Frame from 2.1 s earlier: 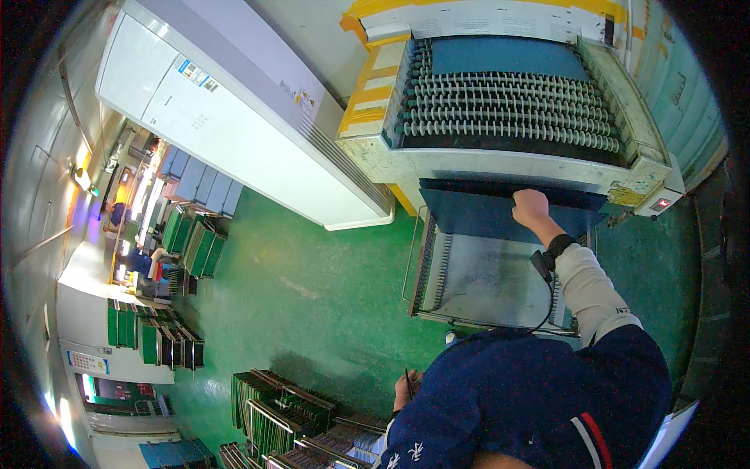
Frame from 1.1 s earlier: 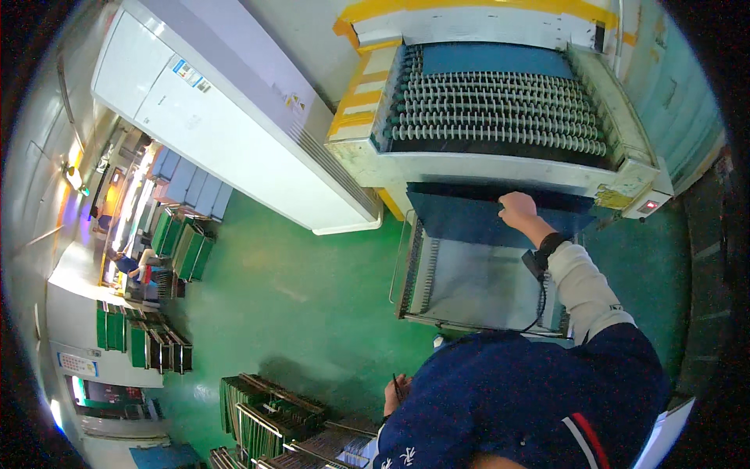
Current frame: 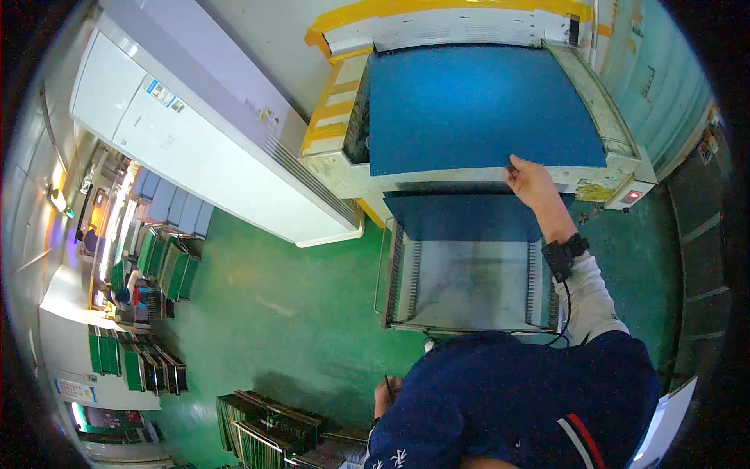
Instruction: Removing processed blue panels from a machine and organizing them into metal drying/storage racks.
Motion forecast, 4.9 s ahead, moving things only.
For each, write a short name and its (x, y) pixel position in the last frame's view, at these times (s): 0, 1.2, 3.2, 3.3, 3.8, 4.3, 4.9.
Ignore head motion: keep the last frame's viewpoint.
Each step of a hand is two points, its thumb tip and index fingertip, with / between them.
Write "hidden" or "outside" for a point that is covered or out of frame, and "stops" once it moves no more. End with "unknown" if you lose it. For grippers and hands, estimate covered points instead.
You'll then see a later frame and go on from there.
blue panel: (480, 108) (483, 111) (468, 88) stops
right hand: (513, 156)/(514, 158) (495, 159)/(491, 169) (478, 212)/(481, 208) stops

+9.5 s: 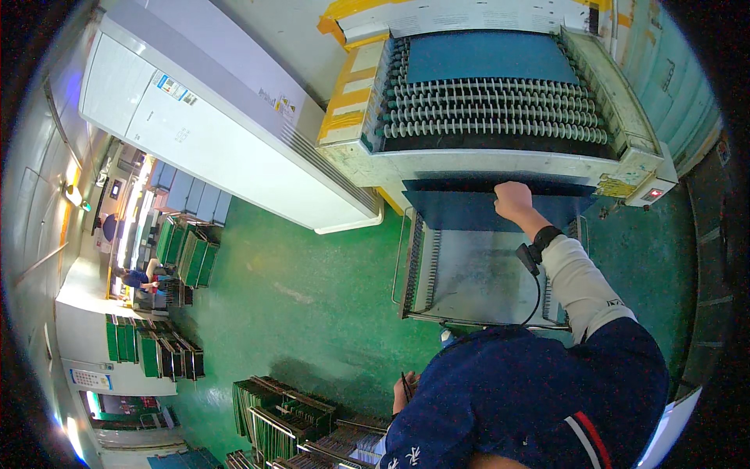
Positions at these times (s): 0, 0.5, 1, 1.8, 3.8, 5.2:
blue panel: (493, 211) (495, 213) (494, 214) (472, 100) (501, 108) (492, 89)
right hand: (499, 202)/(503, 198) (498, 202)/(502, 199) (499, 196)/(501, 188) (548, 147)/(546, 143) (518, 156)/(517, 160) (495, 192)/(498, 186)

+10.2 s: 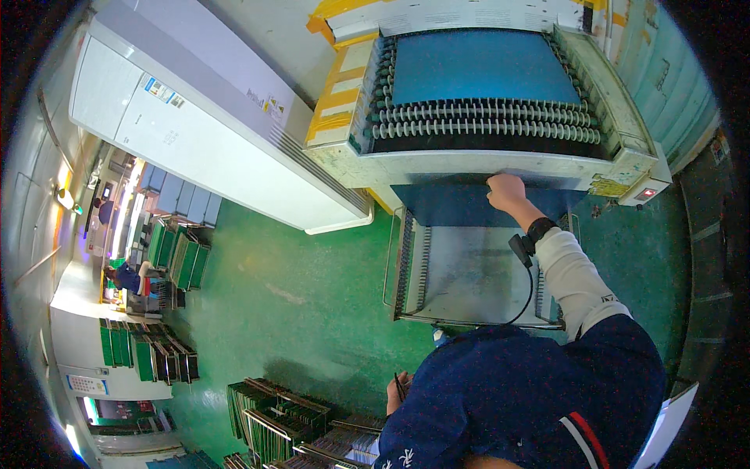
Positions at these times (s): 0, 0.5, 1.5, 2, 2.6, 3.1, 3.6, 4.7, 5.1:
blue panel: (483, 205) (483, 205) (478, 208) (480, 149) (484, 103) (491, 132) (488, 131) (493, 126) (494, 124)
right hand: (492, 195)/(495, 189) (493, 195)/(495, 189) (490, 198)/(491, 190) (535, 153)/(541, 142) (549, 156)/(546, 149) (520, 178)/(522, 182) (506, 182)/(507, 185) (504, 176)/(506, 180) (503, 174)/(505, 179)

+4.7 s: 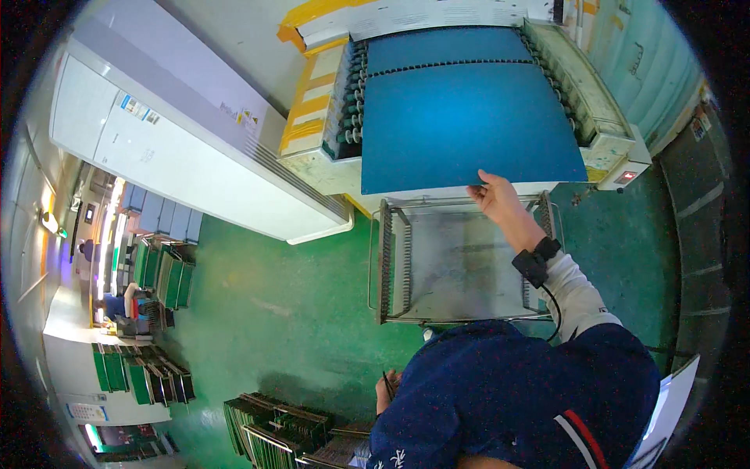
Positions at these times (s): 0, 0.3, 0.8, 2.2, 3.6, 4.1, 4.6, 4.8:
blue panel: (466, 123) (467, 121) (468, 118) (466, 108) (460, 107) stops
left hand: (391, 371)/(394, 370) (392, 371)/(394, 370) (393, 371)/(395, 372) (393, 374)/(394, 374) (388, 350)/(390, 353) (426, 327)/(427, 336) (425, 329)/(432, 333) (429, 335)/(434, 337)
right hand: (480, 171)/(482, 175) (479, 169)/(481, 174) (480, 166)/(481, 169) (477, 150)/(475, 156) (463, 164)/(458, 175) (436, 201)/(442, 206) (426, 202)/(433, 203) (429, 203)/(436, 203)

